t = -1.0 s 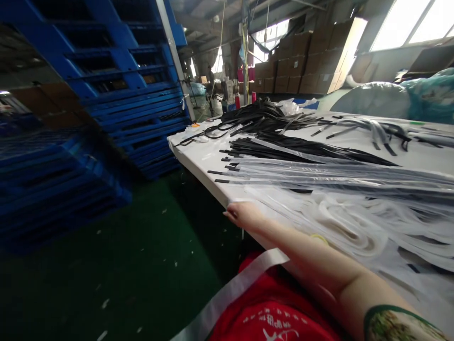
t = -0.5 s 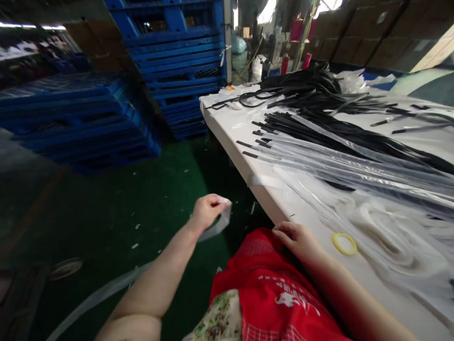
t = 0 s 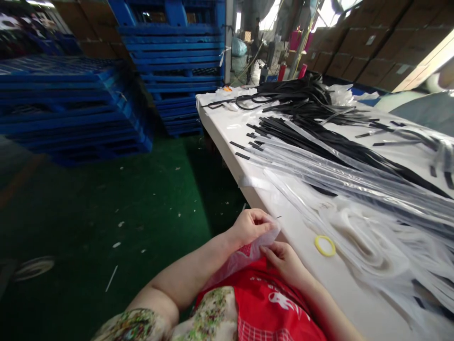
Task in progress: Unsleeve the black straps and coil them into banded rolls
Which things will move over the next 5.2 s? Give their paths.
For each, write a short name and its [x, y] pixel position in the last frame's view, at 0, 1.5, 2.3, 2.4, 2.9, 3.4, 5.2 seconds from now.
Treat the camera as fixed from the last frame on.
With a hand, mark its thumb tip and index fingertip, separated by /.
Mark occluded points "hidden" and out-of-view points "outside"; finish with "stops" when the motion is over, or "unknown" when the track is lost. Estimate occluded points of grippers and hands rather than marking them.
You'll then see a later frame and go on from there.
clear plastic sleeve: [245, 255] [250, 183] [306, 234] [301, 230] [238, 232] [267, 239] [119, 231]
clear plastic sleeve: hidden hidden hidden hidden [293, 204] [292, 208] [8, 185]
left hand: [278, 227]/[275, 228] [298, 184]/[301, 186] [307, 218]/[314, 216] [302, 215]/[308, 212] [291, 231]/[297, 224] [285, 198]/[283, 207] [177, 190]/[173, 191]

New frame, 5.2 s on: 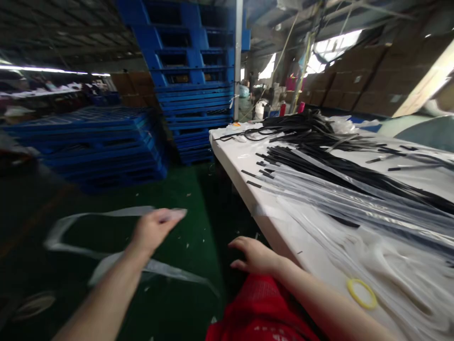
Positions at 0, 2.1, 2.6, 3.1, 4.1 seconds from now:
clear plastic sleeve: [145, 266] [248, 227] [253, 253] [251, 274] [242, 290]
pair of black straps: hidden [312, 165] [313, 199] [295, 219] [297, 227]
left hand: [200, 222]/[194, 223] [251, 227]/[251, 229] [248, 247]/[251, 251] [261, 280]/[252, 282] [257, 281]/[254, 276]
right hand: [234, 272]/[229, 248] [302, 168]/[306, 171] [257, 237]/[257, 228] [253, 251]/[243, 248] [272, 249]/[271, 249]

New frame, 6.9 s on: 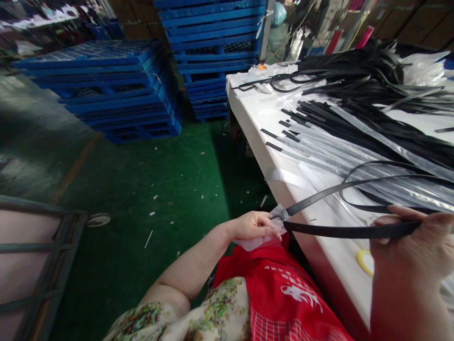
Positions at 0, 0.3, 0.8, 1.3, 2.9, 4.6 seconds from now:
clear plastic sleeve: [259, 241] [258, 240] [258, 243] [263, 242] [292, 240] [294, 227]
pair of black straps: [369, 230] [372, 230] [371, 230] [372, 227] [348, 210] [342, 206]
left hand: [282, 234]/[283, 241] [281, 235]/[282, 241] [281, 232]/[283, 242] [283, 229]/[289, 240] [301, 233]/[292, 241] [301, 209]/[291, 223]
right hand: outside/[394, 215] outside/[405, 221] [420, 209]/[388, 217] [411, 206]/[377, 213] [356, 195]/[331, 200] [368, 176]/[340, 181]

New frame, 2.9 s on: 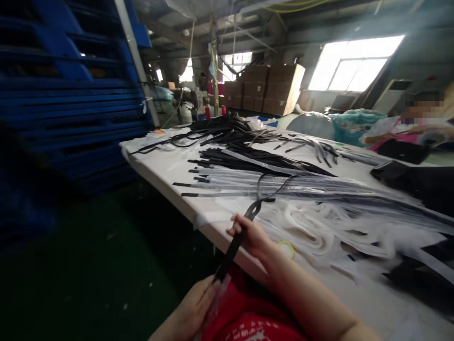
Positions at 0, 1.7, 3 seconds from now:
clear plastic sleeve: [220, 292] [217, 275] [198, 259]
pair of black straps: [243, 230] [237, 230] [236, 133]
left hand: [221, 279]/[225, 290] [212, 254]/[217, 271] [220, 126]/[229, 157]
right hand: [236, 219]/[231, 229] [233, 205]/[229, 212] outside/[231, 45]

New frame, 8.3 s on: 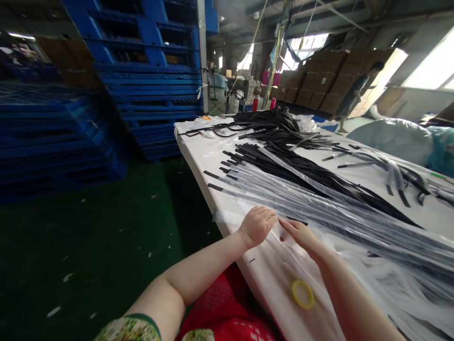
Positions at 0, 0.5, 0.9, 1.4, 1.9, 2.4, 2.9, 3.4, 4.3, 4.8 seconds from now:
clear plastic sleeve: [294, 256] [271, 224] [265, 228] [171, 246] outside [193, 337] [203, 325] [207, 307] [236, 218] [228, 217]
left hand: [274, 221]/[276, 220] [274, 238]/[277, 234] [230, 202]/[229, 204] unknown
right hand: [278, 222]/[281, 230] [276, 224]/[278, 233] [287, 252]/[289, 248] [308, 243]/[306, 236] [270, 244]/[270, 236] [213, 308]/[213, 301] [208, 314]/[207, 323] [230, 280]/[229, 286] [290, 233]/[292, 239] [274, 236]/[272, 217]

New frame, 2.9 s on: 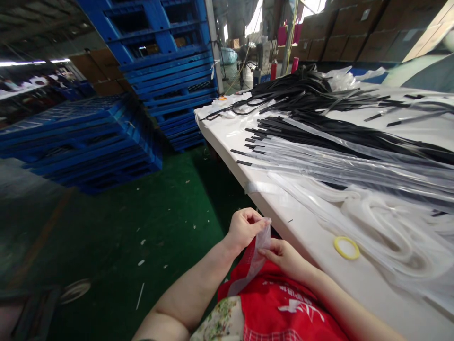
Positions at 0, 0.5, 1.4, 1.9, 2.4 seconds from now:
clear plastic sleeve: [254, 262] [254, 253] [267, 188] [260, 187] [259, 196]
clear plastic sleeve: hidden hidden [322, 195] [322, 195] [294, 168]
left hand: [270, 220]/[262, 226] [276, 221]/[274, 224] [309, 185]/[313, 187] [302, 188]/[303, 190] [287, 180]/[283, 181]
right hand: [259, 251]/[258, 260] [272, 231]/[271, 237] [327, 196]/[330, 201] [311, 198]/[306, 182] [300, 171]/[295, 187]

